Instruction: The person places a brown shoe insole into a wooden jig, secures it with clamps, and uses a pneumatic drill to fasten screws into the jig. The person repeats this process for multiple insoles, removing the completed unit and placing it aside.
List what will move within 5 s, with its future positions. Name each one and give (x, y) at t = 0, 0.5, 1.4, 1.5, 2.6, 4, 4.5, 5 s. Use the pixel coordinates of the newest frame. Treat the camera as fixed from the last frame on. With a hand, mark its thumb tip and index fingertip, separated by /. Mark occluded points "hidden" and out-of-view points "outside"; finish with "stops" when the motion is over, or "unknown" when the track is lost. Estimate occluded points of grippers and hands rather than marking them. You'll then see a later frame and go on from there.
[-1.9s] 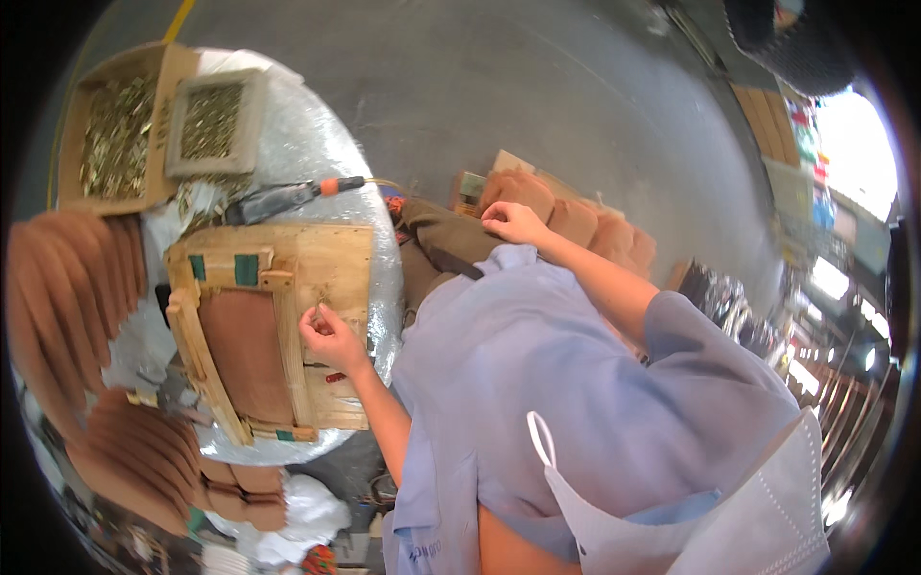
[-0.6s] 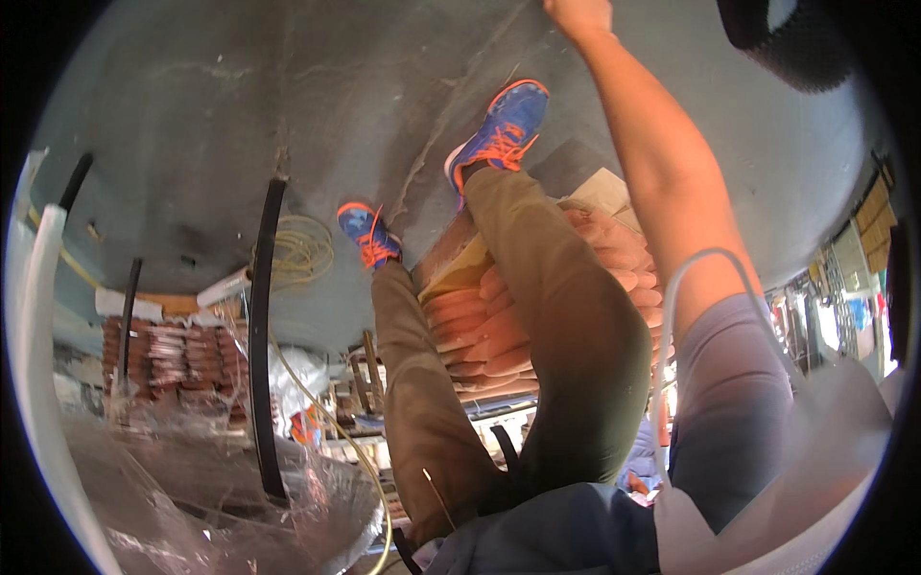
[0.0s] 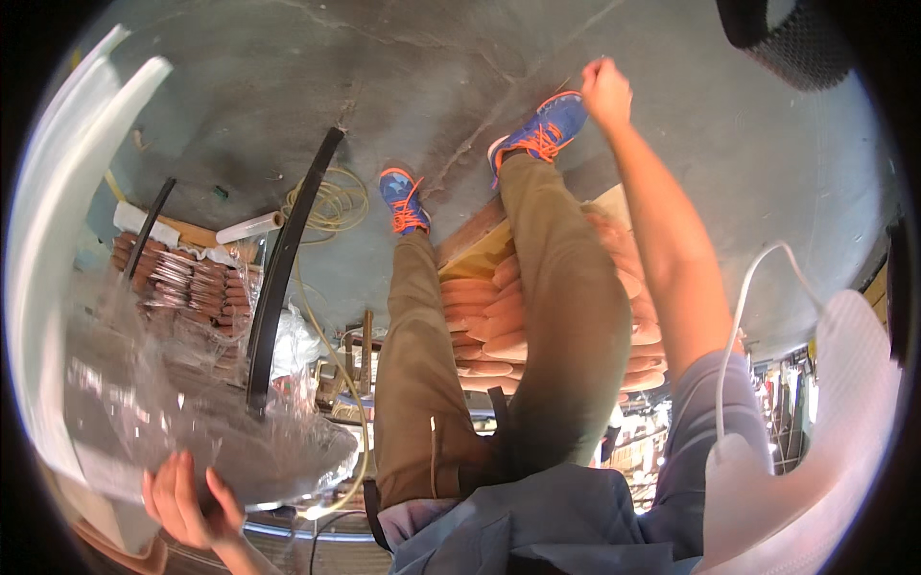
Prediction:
grey and orange pneumatic screwdriver: hidden hidden (220, 466) (215, 454) outside outside outside outside
left hand: (200, 469)/(175, 453) (257, 456)/(238, 431) (292, 483)/(295, 478) (292, 483)/(296, 478) (277, 473)/(283, 469) (275, 477)/(278, 475) (287, 489)/(290, 492) (293, 486)/(302, 483)
right hand: (585, 69)/(593, 70) (385, 451)/(394, 439) (227, 444)/(240, 408) (217, 436)/(233, 399) (239, 559)/outside outside outside outside

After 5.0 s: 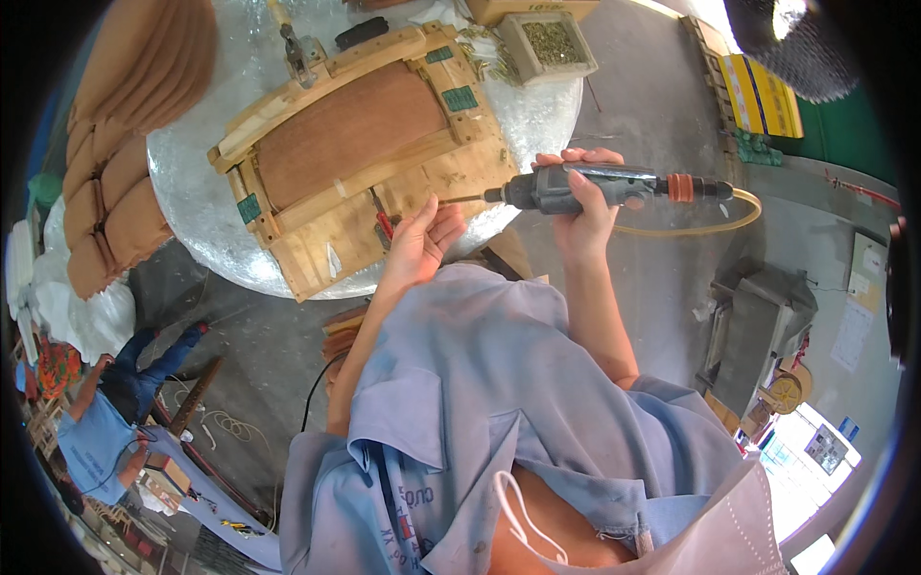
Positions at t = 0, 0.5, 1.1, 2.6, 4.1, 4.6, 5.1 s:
grey and orange pneumatic screwdriver: (602, 188) (557, 147) (572, 169) (558, 184) (570, 225) stops
handful of small screws: hidden hidden hidden hidden (438, 180) (438, 173) (413, 203)
left hand: (426, 198)/(444, 204) (411, 210)/(428, 217) (410, 190)/(435, 198) (384, 200)/(419, 212) (436, 184)/(433, 175) (442, 176)/(435, 172) (386, 171)/(422, 169)
right hand: (570, 176)/(587, 154) (530, 133)/(537, 125) (572, 150)/(574, 143) (562, 165)/(557, 165) (585, 208)/(577, 207) stops

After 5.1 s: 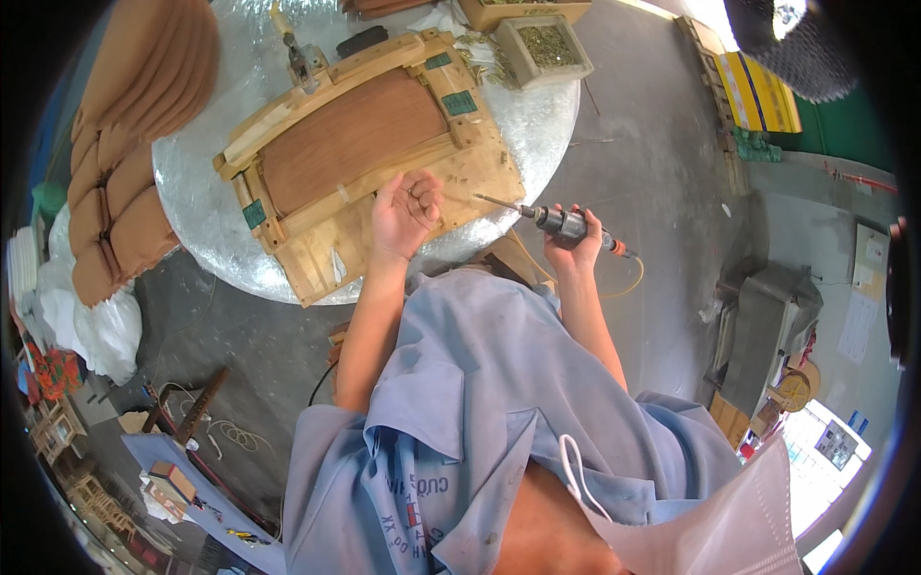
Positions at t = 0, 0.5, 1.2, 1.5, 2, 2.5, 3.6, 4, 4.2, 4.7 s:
grey and orange pneumatic screwdriver: (573, 227) (582, 225) (574, 226) (573, 229) (574, 229) (574, 231) (619, 154) (569, 53) (523, 36) (490, 35)
handful of small screws: (417, 206) (399, 198) (434, 212) (433, 213) (429, 210) (433, 215) hidden hidden hidden hidden
left hand: (391, 175)/(425, 171) (359, 159)/(409, 131) (428, 188)/(436, 180) (430, 194)/(438, 184) (431, 205)/(437, 176) (435, 208)/(431, 176) (434, 135)/(433, 141) (426, 113)/(427, 93) (430, 116)/(430, 96) (435, 120)/(433, 98)
right hand: (588, 212)/(579, 210) (600, 211)/(589, 208) (590, 211)/(579, 208) (590, 212)/(579, 210) (588, 214)/(578, 212) (590, 216)/(579, 214) (633, 134)/(636, 130) (526, 37)/(554, 24) (477, 33)/(504, 12) (439, 41)/(468, 18)

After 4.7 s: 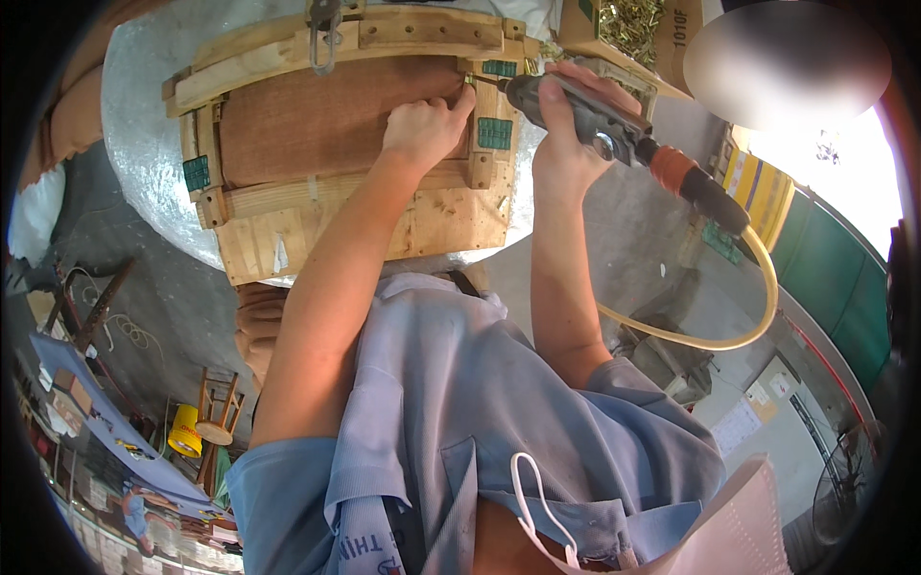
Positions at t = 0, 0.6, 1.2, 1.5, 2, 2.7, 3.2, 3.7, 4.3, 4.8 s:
grey and orange pneumatic screwdriver: (604, 125) (596, 83) (585, 90) (636, 268) (627, 378) (624, 394) (627, 378) (651, 266) (612, 131) (615, 125)
handful of small screws: hidden hidden hidden (338, 189) (413, 245) (417, 272) hidden hidden hidden hidden
left hand: (452, 117)/(464, 91) (453, 117)/(467, 90) (451, 100)/(458, 85) (319, 134)/(366, 115) (402, 180)/(467, 187) (433, 233)/(449, 244) (425, 293)/(428, 298) (391, 156)/(389, 169) (386, 138)/(377, 158) (387, 138)/(377, 158)
right hand: (538, 82)/(595, 79) (514, 44)/(556, 38) (515, 60)/(551, 50) (628, 243)/(671, 227) (598, 358)/(638, 333) (616, 380)/(650, 364) (623, 369)/(647, 339) (615, 221)/(662, 218) (553, 81)/(596, 82) (552, 77)/(601, 76)

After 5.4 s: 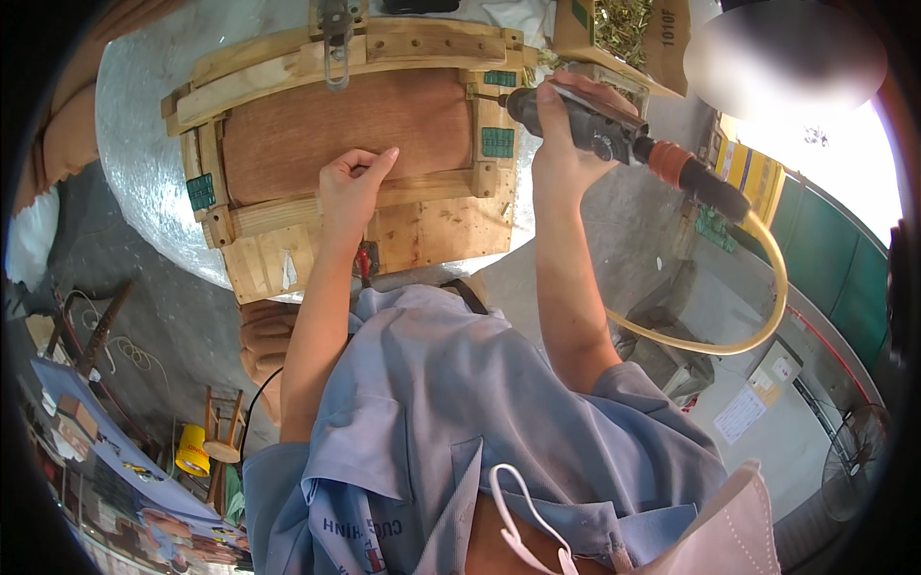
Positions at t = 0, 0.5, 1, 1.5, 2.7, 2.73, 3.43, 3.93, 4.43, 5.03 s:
grey and orange pneumatic screwdriver: (607, 134) (595, 92) (585, 81) (636, 266) (659, 365) (658, 365) (607, 395) (497, 410) (311, 285) (214, 110)
handful of small screws: hidden hidden hidden (348, 217) (469, 299) (467, 297) hidden hidden hidden hidden
left hand: (394, 152)/(386, 170) (392, 151)/(384, 172) (393, 152)/(385, 172) (323, 162)/(362, 155) (475, 266)/(497, 257) (472, 268)/(492, 258) (366, 256)/(388, 254) (283, 275)/(299, 276) (227, 136)/(224, 152) (246, 126)/(243, 137)
right hand: (540, 89)/(593, 87) (510, 62)/(550, 50) (507, 50)/(533, 47) (602, 225)/(642, 212) (659, 359)/(673, 341) (659, 359)/(673, 341) (608, 386)/(638, 365) (466, 391)/(513, 356) (217, 211)/(268, 167) (172, 116)/(190, 75)

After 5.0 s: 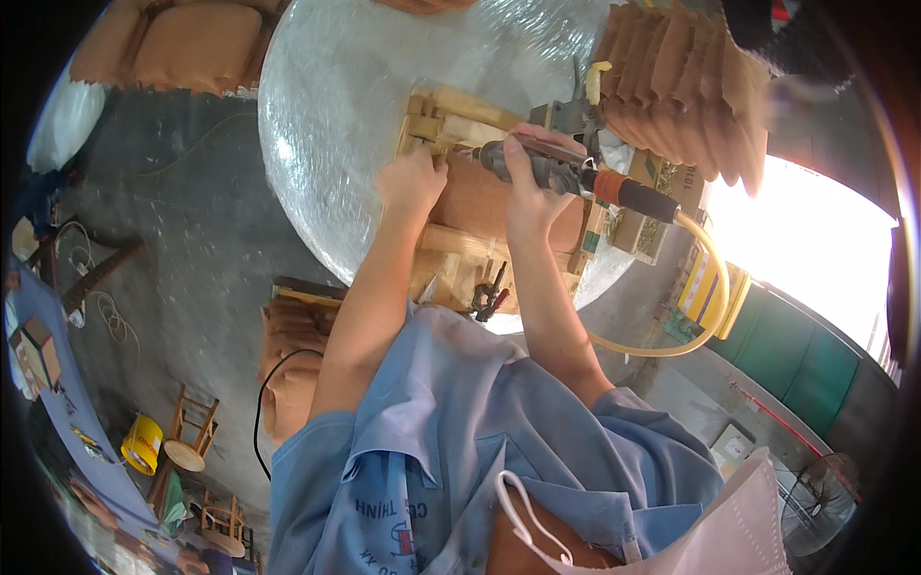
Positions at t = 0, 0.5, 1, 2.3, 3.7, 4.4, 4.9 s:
grey and orange pneumatic screwdriver: (561, 172) (561, 161) (562, 159) (538, 152) (629, 328) (639, 318) (637, 320)
right hand: (508, 142)/(543, 132) (507, 130)/(542, 125) (506, 128)/(541, 122) (482, 133)/(508, 121) (608, 301)/(636, 289) (624, 291)/(649, 283) (623, 291)/(647, 286)

